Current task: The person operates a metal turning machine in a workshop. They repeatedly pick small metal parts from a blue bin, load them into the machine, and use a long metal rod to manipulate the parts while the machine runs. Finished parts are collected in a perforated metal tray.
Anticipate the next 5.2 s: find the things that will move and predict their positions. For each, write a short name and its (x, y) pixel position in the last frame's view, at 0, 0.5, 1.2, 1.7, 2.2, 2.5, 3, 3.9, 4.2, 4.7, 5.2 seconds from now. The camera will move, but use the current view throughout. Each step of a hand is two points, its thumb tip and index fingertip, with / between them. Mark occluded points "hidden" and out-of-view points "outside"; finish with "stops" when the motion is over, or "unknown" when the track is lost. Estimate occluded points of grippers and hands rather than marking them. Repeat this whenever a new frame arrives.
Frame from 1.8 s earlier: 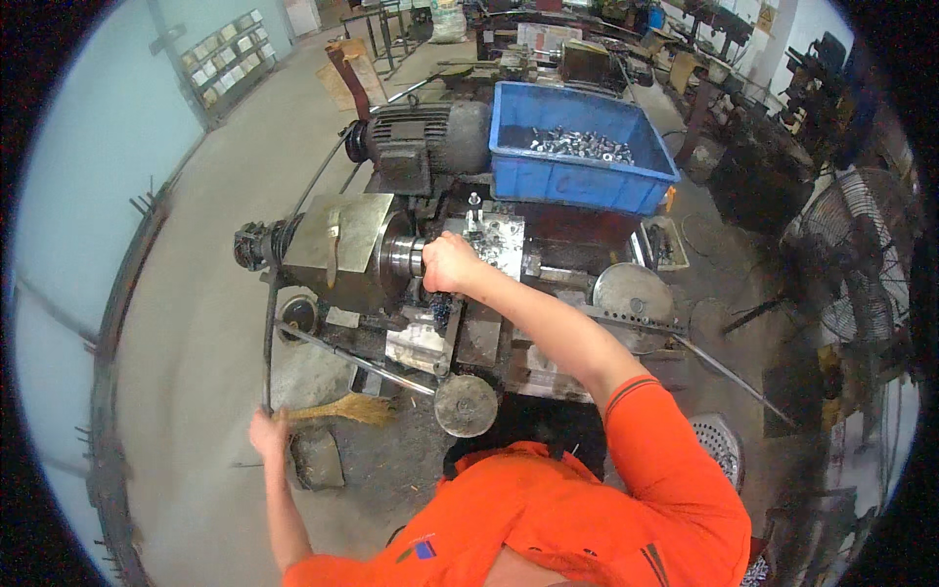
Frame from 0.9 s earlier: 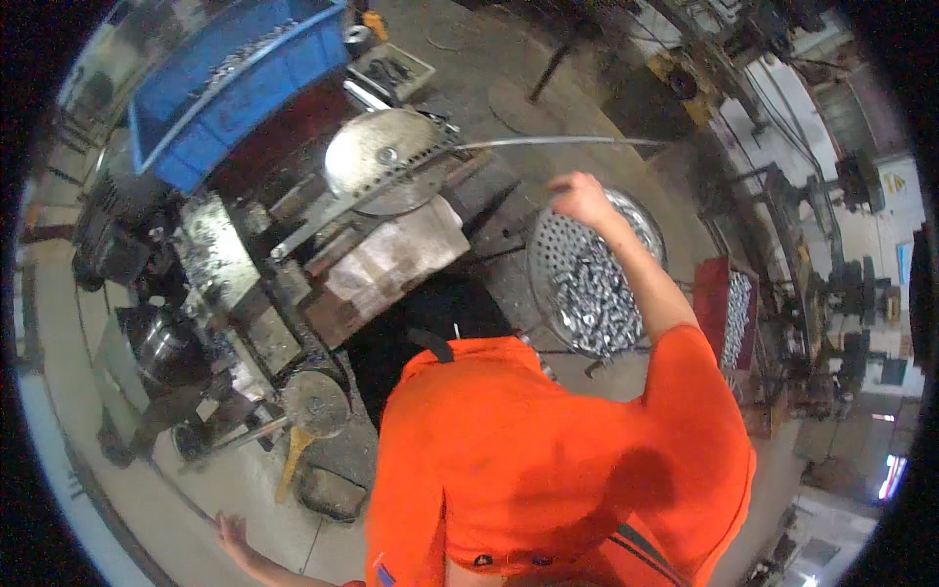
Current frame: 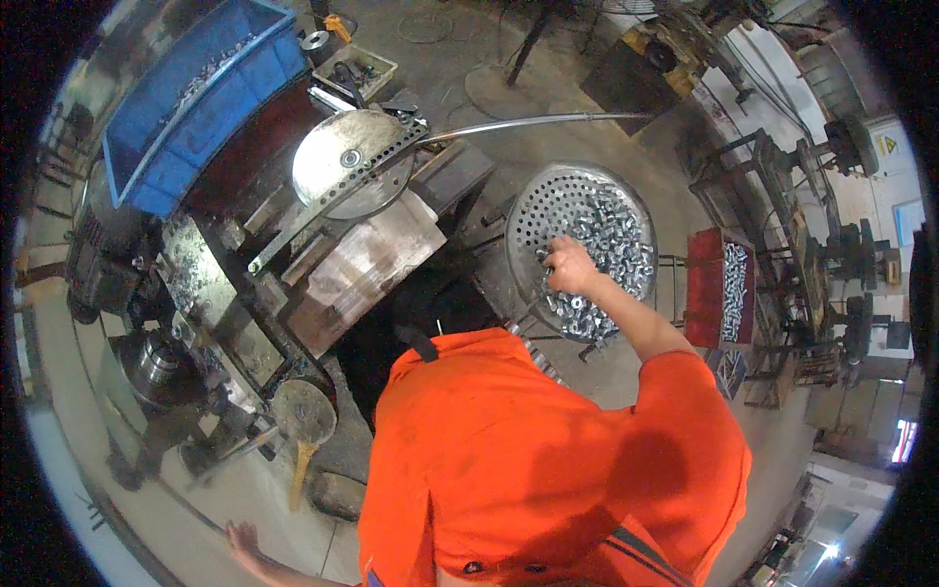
long curved metal clamping lever: (198, 514) (214, 523) (255, 547) (248, 564) (224, 559) (240, 559) stops
shiny carriage lever on large disc: (540, 120) (540, 120) (540, 120) (540, 120) (540, 120) (540, 120) (536, 124) (484, 234) (511, 175) (541, 125) (541, 125)
small metal fitting: (544, 254) (478, 190) (184, 313) (181, 316) (177, 319) (181, 326) stops
left hand: (225, 523)/(226, 520) (232, 516)/(230, 514) (304, 548)/(308, 553) (286, 579)/(286, 583) (249, 567)/(246, 568) (286, 446)/(274, 449) (246, 466)/(245, 465) (209, 458)/(217, 458) (211, 461)/(224, 460) (262, 448)/(257, 455) (289, 432)/(279, 440)
right hand: (554, 277)/(549, 264) (495, 226)/(478, 207) (196, 328)/(189, 322) (191, 329)/(190, 323) (188, 334)/(176, 328) (319, 230)/(301, 214) (548, 139)/(548, 124) (517, 276)/(521, 269) (545, 191)/(548, 179) (494, 210)/(489, 173) (470, 234)/(460, 217)

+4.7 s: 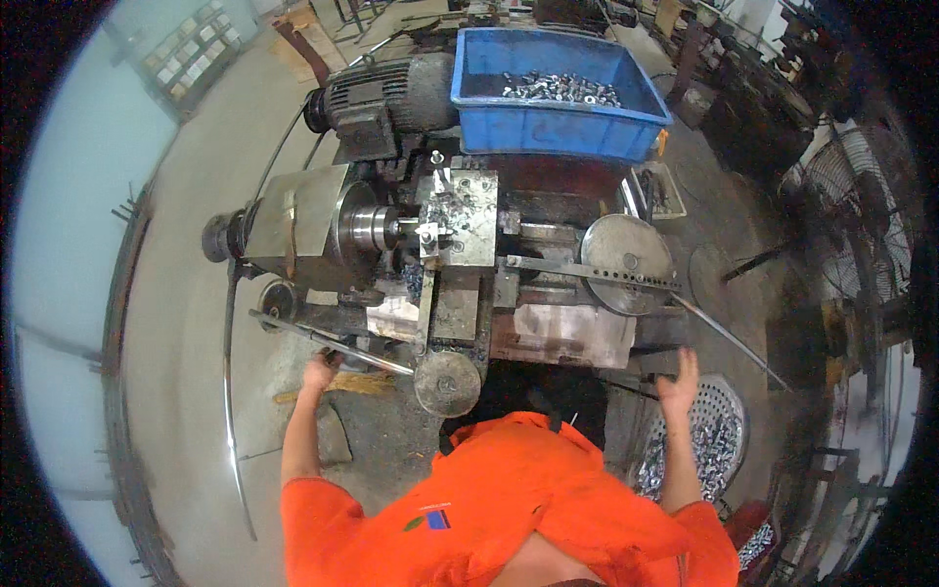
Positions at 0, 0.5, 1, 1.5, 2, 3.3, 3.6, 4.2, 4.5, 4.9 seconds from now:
long curved metal clamping lever: (227, 384) (227, 384) (227, 384) (251, 388) (248, 364) (277, 356) stops
left hand: (335, 353)/(323, 352) (362, 365)/(347, 361) (279, 356)/(278, 347) (270, 404)/(259, 415) (270, 371)/(270, 368) (275, 346)/(276, 346) (277, 344)/(278, 344) (271, 345)/(273, 346) (261, 346)/(264, 347) (254, 352)/(257, 353)
right hand: (666, 376)/(686, 349) (643, 379)/(647, 361) (488, 251)/(478, 227) (400, 250)/(405, 237) (551, 125)/(546, 109) (697, 448)/(720, 450) (684, 427)/(713, 425) (664, 497)/(690, 494) (670, 465)/(692, 463) (679, 423)/(698, 419)

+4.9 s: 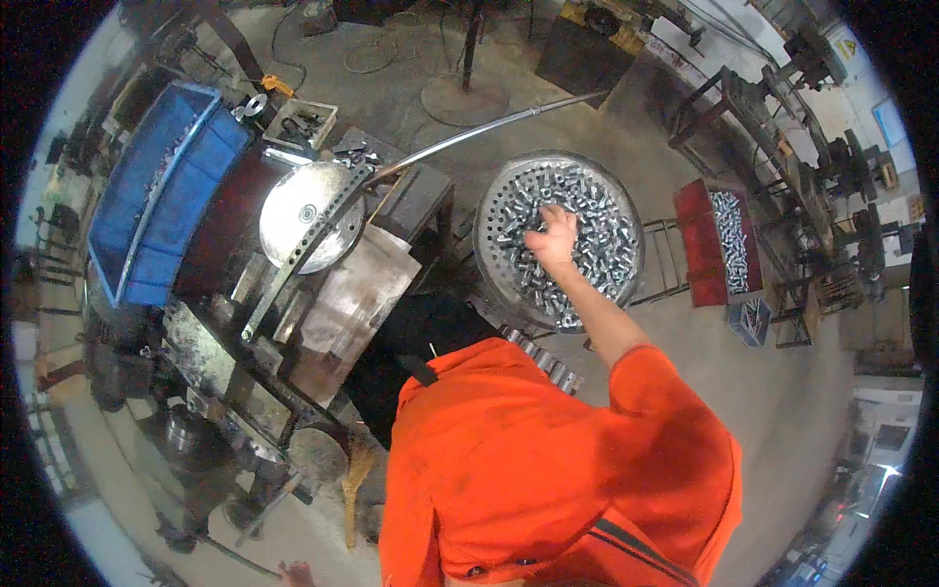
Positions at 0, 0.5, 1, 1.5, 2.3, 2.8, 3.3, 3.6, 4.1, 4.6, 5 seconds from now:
long curved metal clamping lever: (249, 564) (249, 564) (249, 564) (249, 564) outside outside outside outside outside stops
small metal fitting: hidden (526, 192) (506, 194) (515, 190) (198, 385) (191, 408) (190, 396) (188, 409) (191, 409) (195, 394) (191, 392)
left hand: (274, 558)/(278, 554) (280, 563)/(281, 558) (282, 568)/(285, 563) (278, 562)/(284, 560) (332, 575)/(326, 582) (330, 574)/(331, 580) outside outside outside stops
right hand: (529, 234)/(541, 211) (528, 203)/(528, 189) (512, 188)/(524, 181) (521, 188)/(522, 183) (209, 385)/(197, 390) (196, 408)/(195, 399) (193, 399)/(194, 383) (195, 412)/(194, 396) (203, 404)/(199, 398) (211, 399)/(208, 394) (202, 394)/(198, 383)

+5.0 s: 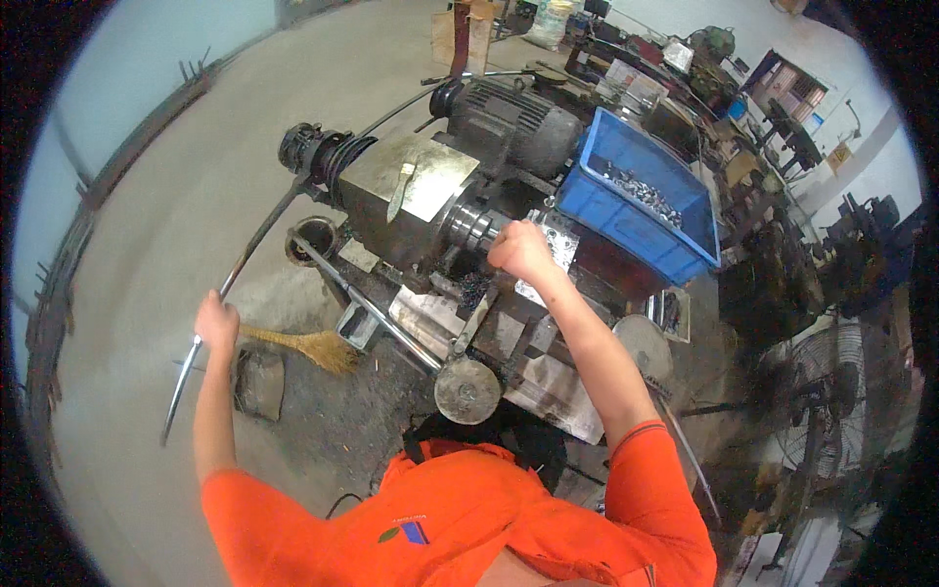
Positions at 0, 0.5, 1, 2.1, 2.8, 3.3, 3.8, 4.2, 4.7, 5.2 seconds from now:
long curved metal clamping lever: (223, 293) (258, 306) (267, 340) stops
small metal fitting: (496, 236) (559, 290) (551, 340) (545, 365) (552, 366) (571, 385) (666, 385) (647, 369) (650, 371) hidden
left hand: (224, 305)/(217, 300) (247, 324)/(236, 315) (386, 336)/(388, 297) (527, 373)/(538, 342) (533, 378)/(544, 345) (507, 369)/(509, 352) (412, 332)/(409, 320) (422, 336)/(418, 321) (422, 340)/(421, 324) (413, 333)/(412, 313)
right hand: (499, 252)/(502, 246) (602, 322)/(556, 304) (640, 375)/(560, 354) (548, 434)/(537, 385) (547, 429)/(548, 389) (580, 423)/(575, 404) (668, 390)/(670, 394) (649, 373)/(652, 372) (653, 376)/(652, 379) (697, 437)/(700, 426)

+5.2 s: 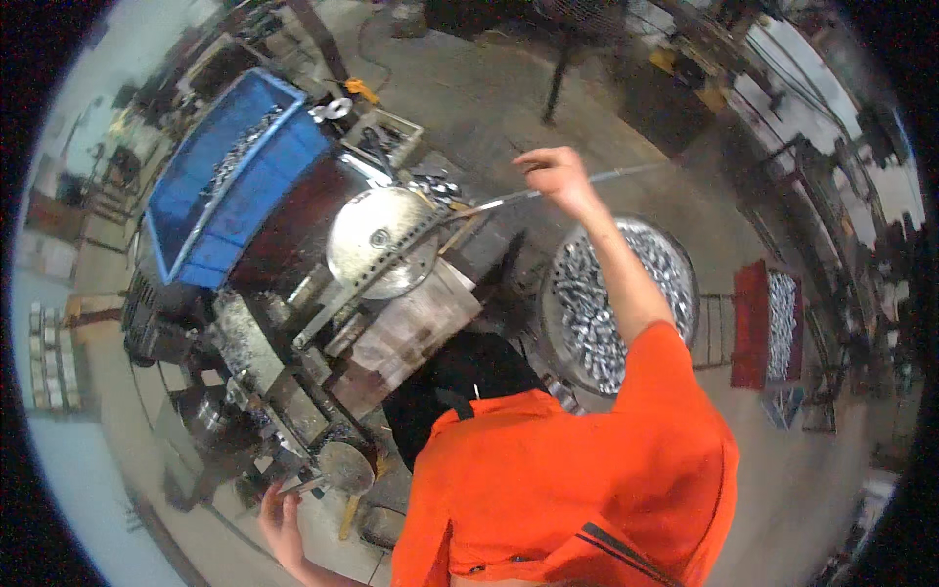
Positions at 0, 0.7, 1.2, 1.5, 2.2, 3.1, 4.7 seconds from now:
small metal fitting: hidden hidden hidden (534, 278) (347, 420) (232, 387) (234, 389)
left hand: (291, 497)/(281, 484) (299, 503)/(287, 491) (312, 482)/(299, 465) (324, 457)/(321, 441) (354, 416)/(360, 423) (300, 584)/(289, 579) (328, 491)/(319, 483)
right hand: (531, 178)/(522, 163) (555, 245)/(563, 241) (568, 239)/(577, 231) (543, 273)/(531, 271) (391, 438)/(358, 437) (244, 386)/(242, 382) (445, 243)/(435, 233)

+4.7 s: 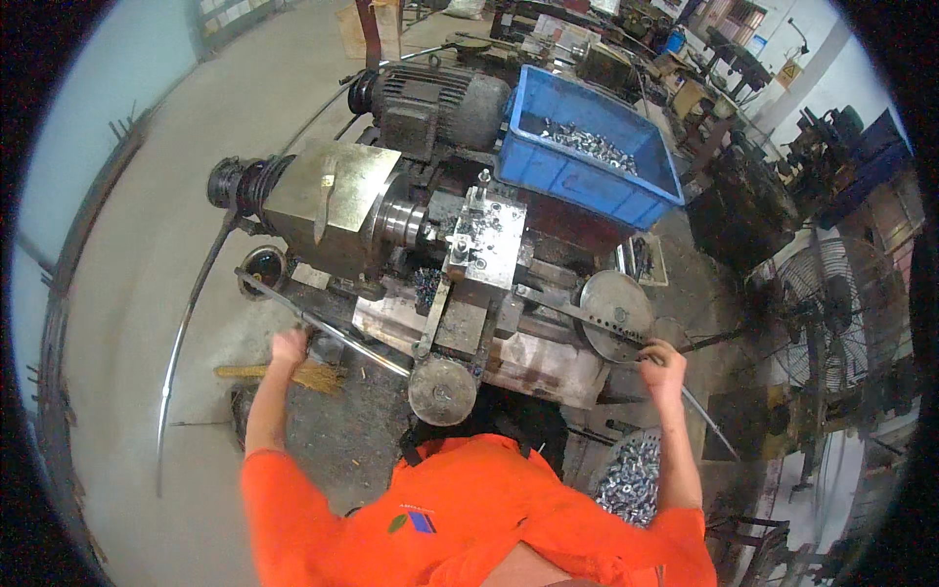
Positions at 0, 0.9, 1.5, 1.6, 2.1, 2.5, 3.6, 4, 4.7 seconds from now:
long curved metal clamping lever: (179, 340) (179, 340) (179, 340) (179, 340) (179, 340) (179, 340) (178, 342) (201, 359) (227, 335)
shiny carriage lever on large disc: (693, 401) (616, 423) (648, 420) (674, 412) (700, 402) stops
left hand: (301, 353)/(304, 340) (279, 289)/(282, 297) (280, 290)/(284, 299) (283, 288)/(289, 296) (314, 341)/(301, 339) (324, 354)/(311, 348) (184, 353)/(175, 363) (207, 371)/(198, 379) (240, 342)/(240, 340)
right hand: (643, 361)/(643, 350) (601, 464)/(600, 464) (646, 450)/(654, 440) (671, 427)/(681, 417) (619, 425)/(633, 405) (625, 407)/(627, 393) (446, 230)/(438, 205) (422, 247)/(427, 237) (556, 166)/(556, 132)

